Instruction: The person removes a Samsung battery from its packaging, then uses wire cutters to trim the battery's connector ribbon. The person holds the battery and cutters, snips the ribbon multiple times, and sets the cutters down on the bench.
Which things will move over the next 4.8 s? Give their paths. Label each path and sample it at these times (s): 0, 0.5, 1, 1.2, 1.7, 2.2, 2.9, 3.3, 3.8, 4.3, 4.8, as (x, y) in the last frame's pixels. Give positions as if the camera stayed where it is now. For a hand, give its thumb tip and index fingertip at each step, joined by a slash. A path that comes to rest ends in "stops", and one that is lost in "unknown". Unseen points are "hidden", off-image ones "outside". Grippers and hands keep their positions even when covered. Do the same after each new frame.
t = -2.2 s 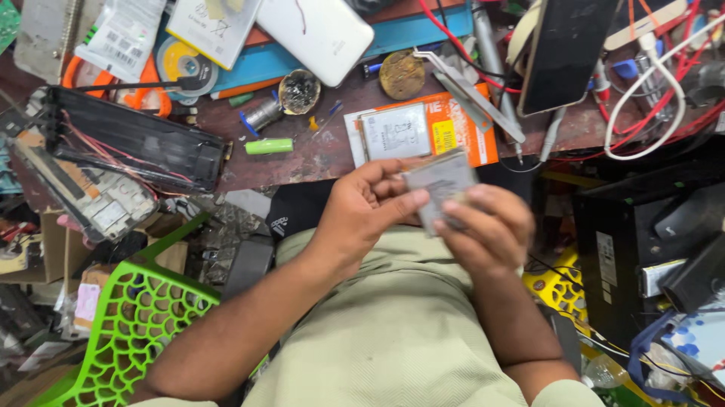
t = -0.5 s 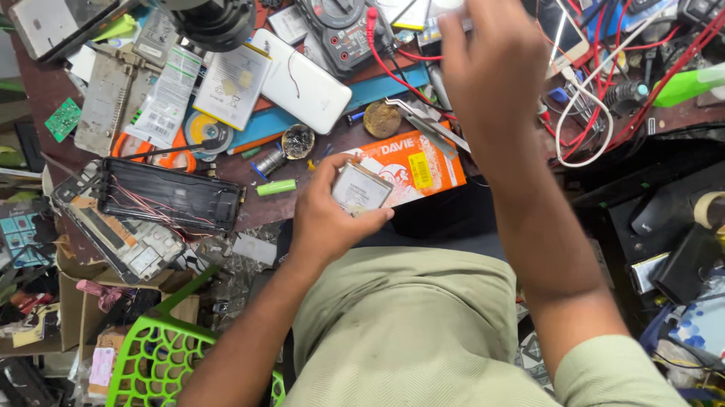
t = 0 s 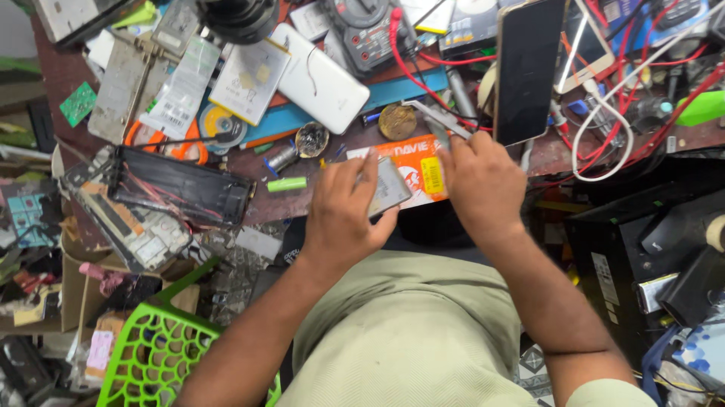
silver Samsung battery with ribbon: (381, 187) (390, 192) (385, 198) (388, 198) (388, 194) (388, 192) (388, 194) (374, 189) (410, 222) (408, 224) (420, 227)
flat metal pry tool: (441, 136) (466, 184) (432, 189) (426, 191) (412, 182) (413, 186) (433, 213) (421, 203) (440, 225) (440, 223) (456, 220)
left hand: (394, 209)/(374, 150) (404, 225)/(386, 171) (400, 228)/(389, 170) (400, 227)/(389, 170) (402, 222)/(391, 168) (403, 219)/(391, 164) (403, 218)/(387, 165) (397, 201)/(359, 162) (397, 211)/(391, 208) (394, 203)/(389, 205) (380, 192)/(388, 190)
right hand: (441, 152)/(454, 143) (465, 193)/(458, 183) (429, 192)/(434, 184) (420, 191)/(428, 188) (410, 184)/(416, 179) (412, 192)/(415, 185) (437, 220)/(438, 209) (401, 217)/(407, 191) (420, 226)/(425, 212) (420, 226)/(425, 212) (431, 224)/(438, 215)

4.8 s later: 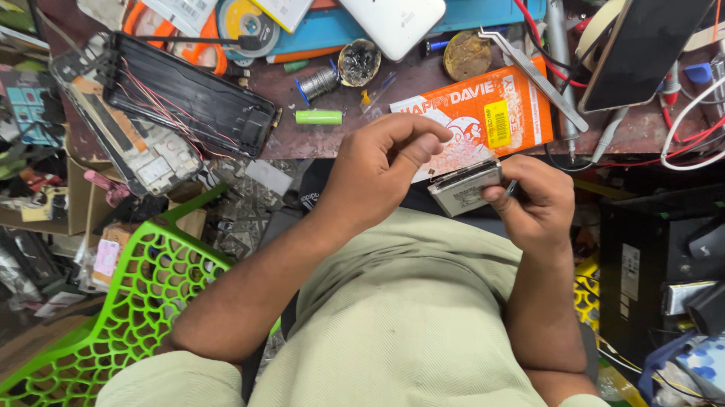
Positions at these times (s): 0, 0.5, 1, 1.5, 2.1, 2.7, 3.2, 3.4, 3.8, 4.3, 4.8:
silver Samsung battery with ribbon: (466, 189) (478, 199) (453, 213) (486, 214) (532, 234) (540, 222) (549, 208) (545, 206) (529, 205) (508, 244) (502, 245)
flat metal pry tool: (511, 189) (519, 196) (486, 217) (485, 261) (502, 270) (516, 277) (520, 265) (514, 264) (540, 259) (580, 251) (576, 249)
left hand: (434, 141)/(441, 140) (453, 202)/(455, 200) (446, 208)/(445, 200) (435, 220)/(429, 216) (397, 176)/(405, 187) (474, 225)/(468, 224) (486, 247)/(478, 231) (482, 244)/(472, 231) (486, 244)/(482, 234) (458, 207)/(465, 195) (447, 193)/(445, 171)
right hand: (480, 189)/(490, 179) (483, 200)/(492, 186) (480, 216)/(470, 199) (498, 236)/(477, 223) (526, 267)/(512, 271) (524, 255)/(515, 254) (531, 247)/(520, 239) (526, 240)/(517, 234) (532, 223)/(553, 224) (542, 243)/(539, 239) (530, 246)/(529, 240)

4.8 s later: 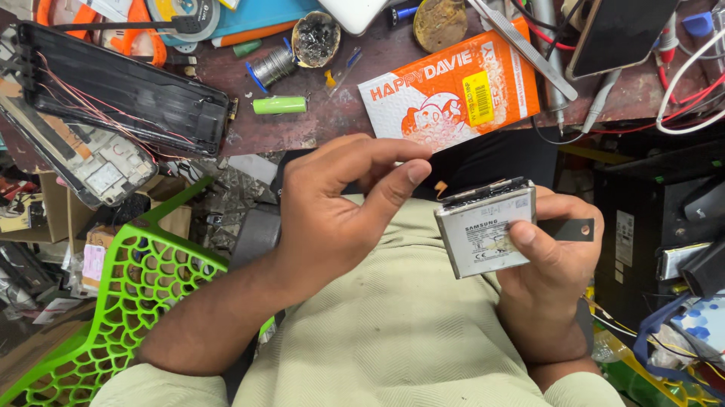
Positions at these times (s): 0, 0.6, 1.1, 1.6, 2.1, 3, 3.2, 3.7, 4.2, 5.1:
silver Samsung battery with ribbon: (488, 230) (473, 240) (467, 254) (472, 242) (464, 236) (478, 251) (484, 257) (486, 255) (499, 243) (517, 265)
flat metal pry tool: (566, 231) (553, 240) (535, 242) (533, 243) (542, 260) (551, 278) (559, 285) (560, 285) (559, 299) (559, 332)
left hand: (424, 181)/(421, 156) (442, 217)/(438, 211) (444, 277)/(452, 241) (453, 294)/(456, 277) (442, 282)/(456, 264) (467, 311)/(470, 293) (467, 319)/(468, 301) (467, 314)/(462, 304) (434, 306)/(452, 296) (453, 307)/(468, 309)
right hand: (518, 230)/(517, 223) (506, 250)/(504, 237) (492, 256)/(495, 236) (478, 238)/(493, 246) (487, 229)/(499, 238) (497, 244)/(505, 255) (514, 260)/(521, 264) (518, 266)/(521, 265) (508, 257)/(530, 259) (530, 311)/(532, 292)

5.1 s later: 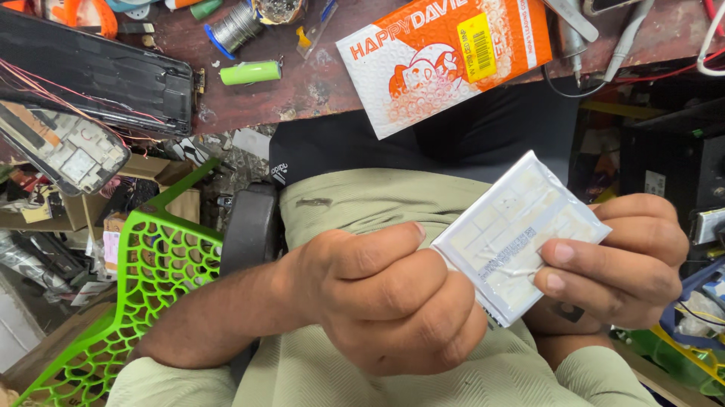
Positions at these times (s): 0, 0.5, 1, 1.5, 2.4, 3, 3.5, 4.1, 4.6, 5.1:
silver Samsung battery with ribbon: (518, 237) (511, 252) (542, 236) (448, 193) (469, 213) (457, 204) (453, 209) (453, 234) (441, 234) (448, 232)
flat metal pry tool: (569, 311) (556, 327) (566, 323) (566, 284) (566, 213) (551, 221) (539, 239) (539, 243) (525, 233) (526, 224)
left hand: (438, 290)/(456, 292) (435, 312)/(444, 309) (448, 280)/(471, 272) (419, 201)/(426, 180) (389, 146)/(421, 129) (426, 180)/(418, 153) (422, 178)/(410, 162) (412, 213)/(397, 202) (413, 225)/(394, 222) (418, 237)/(405, 229)
right hand: (535, 288)/(538, 266) (519, 293)/(527, 278) (523, 291)/(542, 272) (478, 204)/(485, 197) (506, 201)/(501, 187) (492, 204)/(504, 189) (468, 214)/(493, 195) (487, 236)/(491, 215) (491, 240)/(483, 210) (490, 232)/(483, 204)

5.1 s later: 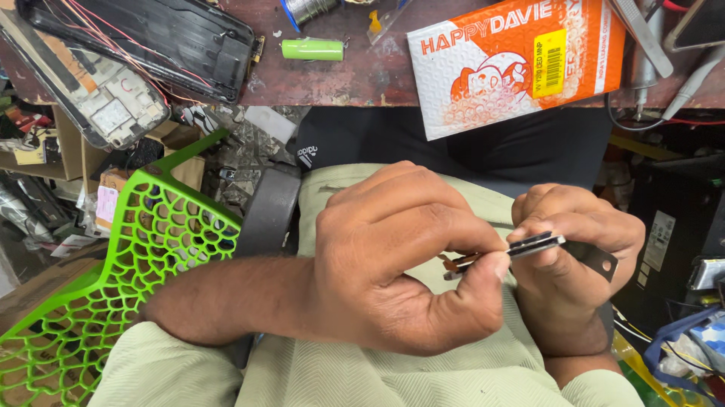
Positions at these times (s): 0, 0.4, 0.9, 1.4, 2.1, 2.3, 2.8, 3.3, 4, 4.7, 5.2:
silver Samsung battery with ribbon: (510, 253) (515, 242) (514, 242) (508, 225) (394, 98) (360, 60) (432, 98) (474, 122) (642, 68) (691, 12) (679, 44)
flat metal pry tool: (590, 258) (595, 248) (587, 242) (591, 238) outside outside stops
black-screen smartphone: (698, 23) (698, 23) (698, 23) (698, 23) (698, 23) (698, 23) (698, 23) (698, 23) outside outside outside
left hand: (493, 257)/(486, 248) (482, 251)/(490, 225) (486, 249)/(487, 232) (477, 193)/(469, 167) (423, 94)/(405, 51) (427, 99)/(365, 14) (432, 131)/(440, 23) (453, 148)/(503, 69) (587, 104)/outside (639, 62)/outside (610, 95)/outside
right hand: (544, 258)/(535, 228) (551, 250)/(538, 224) (540, 245)/(531, 221) (548, 232)/(534, 205) (500, 62)/(529, 3) (474, 99)/(499, 52) outside outside outside outside outside

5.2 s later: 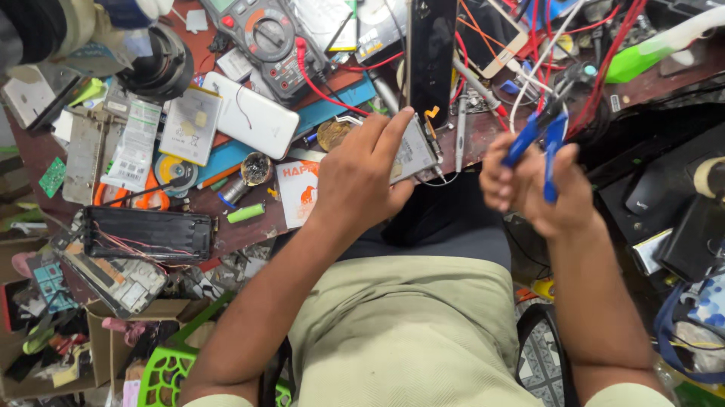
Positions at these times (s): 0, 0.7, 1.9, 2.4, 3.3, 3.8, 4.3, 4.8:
silver Samsung battery with ribbon: (408, 149) (297, 257) (308, 253) (312, 255) (312, 259) (315, 263) (322, 258) (326, 260)
blue-handled wire cutters: (542, 138) (393, 272) (387, 265) (384, 262) (384, 269) stops
black-screen smartphone: (431, 59) (397, 131) stops
left hand: (406, 178)/(408, 109) (303, 272)/(285, 211) (299, 262)/(303, 214) (300, 266)/(306, 219) (306, 272)/(298, 218) (313, 270)/(301, 227) (315, 262)/(317, 227) (317, 269)/(322, 225)
right hand: (583, 140)/(494, 148) (397, 290)/(377, 254) (386, 281)/(371, 245) (382, 272)/(378, 255) (387, 276)/(374, 270) (390, 279)/(362, 271) (396, 278)/(364, 275) (398, 274)/(370, 280)

